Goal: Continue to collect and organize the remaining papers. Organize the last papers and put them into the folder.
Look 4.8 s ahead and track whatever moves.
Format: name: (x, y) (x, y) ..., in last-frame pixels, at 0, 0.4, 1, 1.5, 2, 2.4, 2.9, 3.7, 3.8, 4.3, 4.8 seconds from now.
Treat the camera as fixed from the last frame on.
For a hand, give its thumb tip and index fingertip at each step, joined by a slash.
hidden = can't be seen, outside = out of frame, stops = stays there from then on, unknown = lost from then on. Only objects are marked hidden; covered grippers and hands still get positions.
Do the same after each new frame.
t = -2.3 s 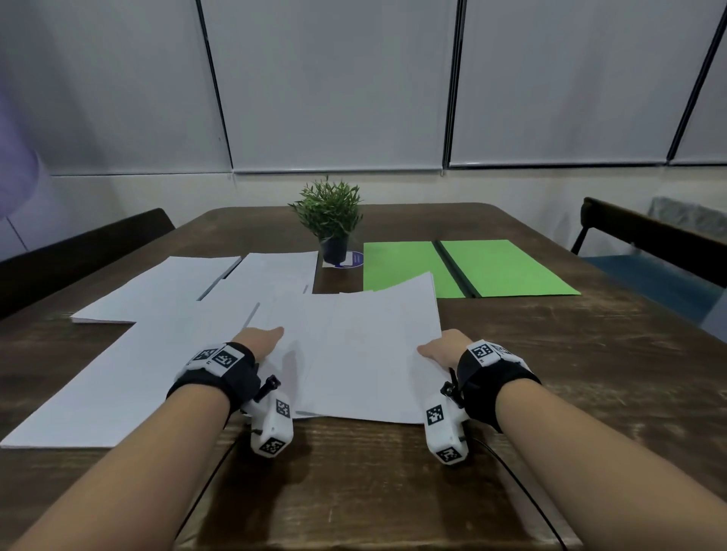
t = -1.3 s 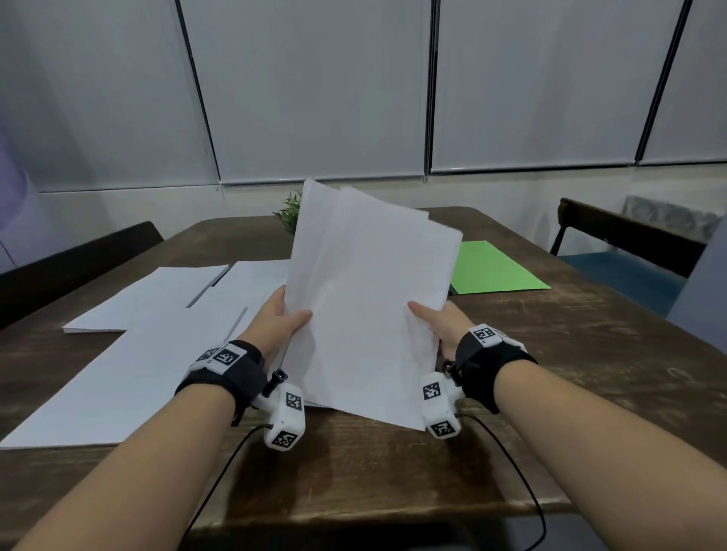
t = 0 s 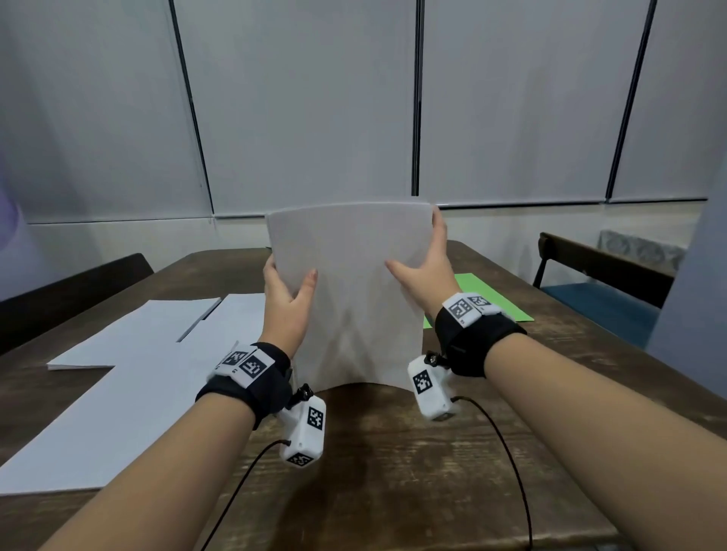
stack of white paper: (352, 295) (350, 297) (358, 282) (356, 288) (360, 317) (459, 357) (497, 380) (519, 373) stops
stack of white paper: (119, 409) (119, 409) (119, 409) (119, 409) (119, 409) (119, 409) (119, 409) (146, 407) (145, 409) (157, 404) (171, 348)
left hand: (313, 270)/(282, 252) (307, 270)/(278, 244) (310, 262)/(307, 252) (319, 322)/(308, 307) (331, 358)/(312, 349) (426, 381)/(418, 379) (470, 395)/(448, 400) (113, 399)/(74, 408) (110, 408)/(70, 414) (124, 408)/(91, 413) (130, 355)/(117, 345)
right hand: (390, 258)/(432, 205) (398, 240)/(404, 199) (390, 258)/(398, 244) (391, 305)/(398, 297) (405, 331)/(409, 328) (501, 357)/(507, 356) (544, 385)/(564, 391) (222, 362)/(260, 351) (199, 369)/(246, 361) (195, 397)/(223, 388) (202, 368)/(252, 349)

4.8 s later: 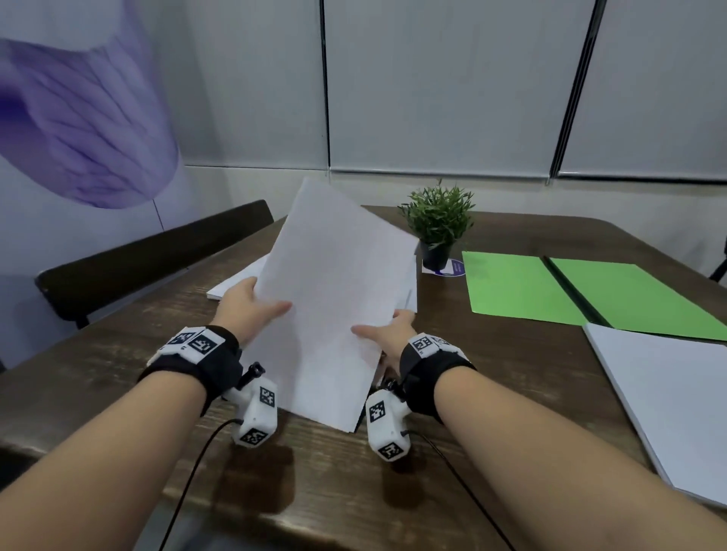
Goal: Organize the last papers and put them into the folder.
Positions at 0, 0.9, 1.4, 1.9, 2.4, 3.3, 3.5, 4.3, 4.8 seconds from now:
stack of white paper: (329, 304) (559, 281) (575, 277) (714, 384) (699, 419) (714, 415) (687, 367) (672, 285) (670, 289)
left hand: (289, 303)/(278, 291) (486, 260)/(493, 250) (503, 293)/(492, 273) (629, 363)/(614, 355) (643, 405)/(601, 391) (639, 386)/(585, 384) (626, 338)/(559, 330) (612, 204)/(533, 157) (604, 206)/(603, 158)
right hand: (349, 327)/(391, 315) (591, 279)/(605, 257) (619, 312)/(617, 297) outside outside outside outside (721, 229)/outside (725, 214)/outside

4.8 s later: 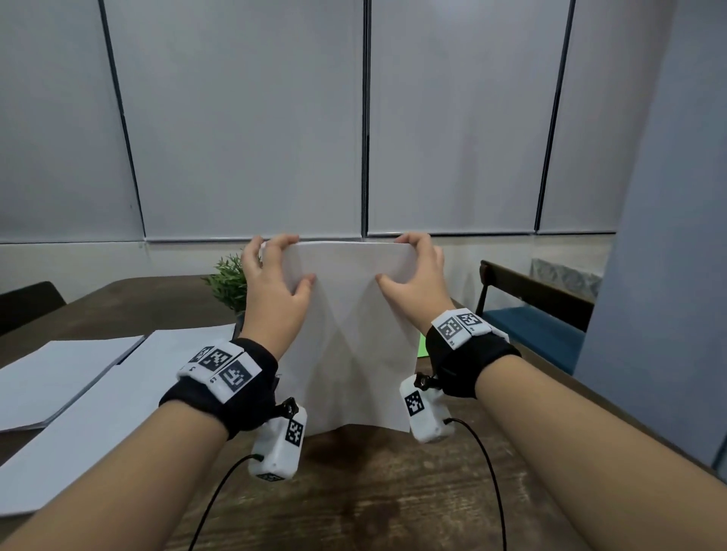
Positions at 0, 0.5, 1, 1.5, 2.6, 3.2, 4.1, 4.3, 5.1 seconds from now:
stack of white paper: (346, 335) (348, 325) (335, 328) (330, 330) (446, 421) (459, 411) stops
stack of white paper: (102, 423) (102, 423) (102, 423) (102, 423) (102, 423) (102, 423) (130, 433) (132, 444) (252, 400)
left hand: (309, 275)/(298, 239) (304, 289)/(298, 280) (289, 334)/(273, 323) (282, 354)/(277, 357) (428, 435)/(412, 439) (132, 422)/(96, 431) (67, 475)/(21, 474) (75, 497)/(41, 494) (209, 458)/(195, 414)
right hand: (382, 273)/(397, 241) (388, 292)/(391, 274) (376, 331)/(386, 319) (374, 348)/(382, 344) (501, 417)/(518, 426) (254, 394)/(286, 381) (157, 442)/(187, 430) (169, 447)/(202, 433) (293, 426)/(299, 405)

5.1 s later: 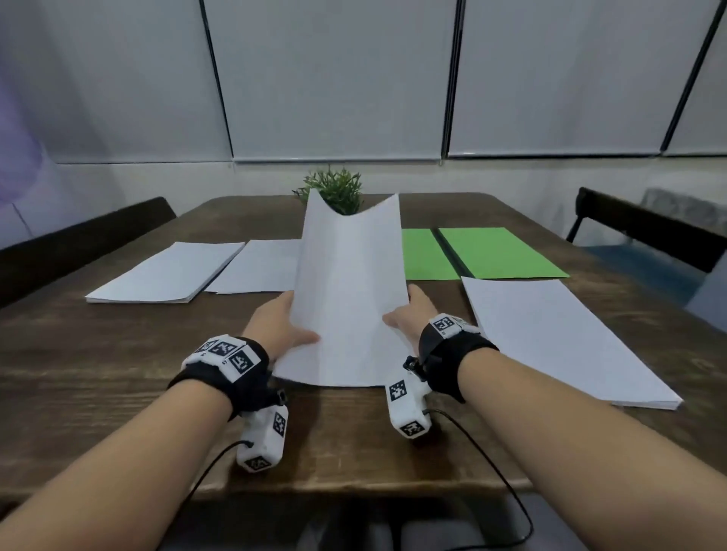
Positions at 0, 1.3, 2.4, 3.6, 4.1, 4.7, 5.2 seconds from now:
stack of white paper: (349, 295) (399, 242) (419, 252) (514, 343) (421, 343) (423, 325) (414, 238)
left hand: (320, 334)/(304, 300) (358, 179)/(300, 142) (383, 266)/(361, 253) unknown
right hand: (387, 320)/(391, 303) (455, 162)/(465, 123) (469, 254)/(474, 251) (551, 342)/(577, 339) (456, 334)/(474, 323) (462, 330)/(468, 314) (437, 269)/(449, 238)

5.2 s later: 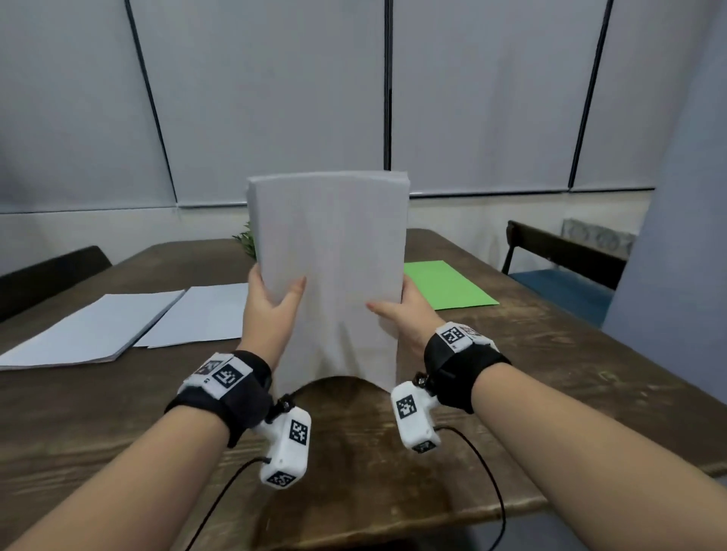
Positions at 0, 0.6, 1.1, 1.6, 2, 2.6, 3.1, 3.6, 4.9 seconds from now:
stack of white paper: (334, 282) (332, 288) (331, 291) (331, 287) (325, 281) (327, 277) (339, 323) (396, 372) (435, 350)
left hand: (303, 276)/(277, 260) (300, 214)/(269, 166) (294, 213)/(269, 179) (287, 253)/(267, 253) (276, 265)/(256, 263) (277, 291)/(263, 291) (307, 357)/(291, 345) (367, 386)/(342, 387) (193, 330)/(167, 340)
right hand: (361, 308)/(374, 278) (362, 217)/(372, 163) (366, 222)/(412, 182) (366, 252)/(377, 235) (364, 261)/(367, 250) (361, 290)/(366, 281) (382, 322)/(387, 322) (449, 362)/(457, 373) (238, 311)/(256, 317)

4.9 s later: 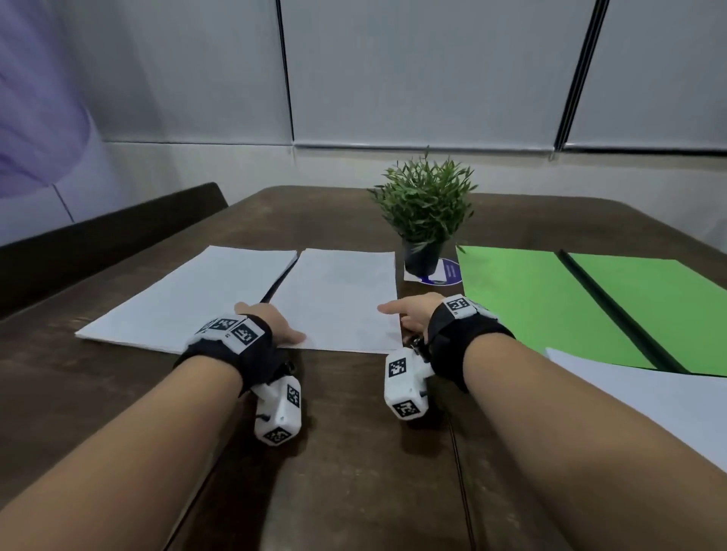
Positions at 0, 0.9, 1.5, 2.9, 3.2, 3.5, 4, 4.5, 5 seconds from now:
stack of white paper: (338, 298) (337, 333) (384, 415) outside outside outside outside outside outside
left hand: (307, 326)/(273, 332) (291, 365)/(259, 352) (324, 495)/(302, 450) outside outside outside (719, 353)/(620, 287) outside/(600, 116) unknown
right hand: (371, 312)/(393, 322) (371, 368)/(391, 357) (451, 431)/(468, 392) outside outside outside outside outside unknown

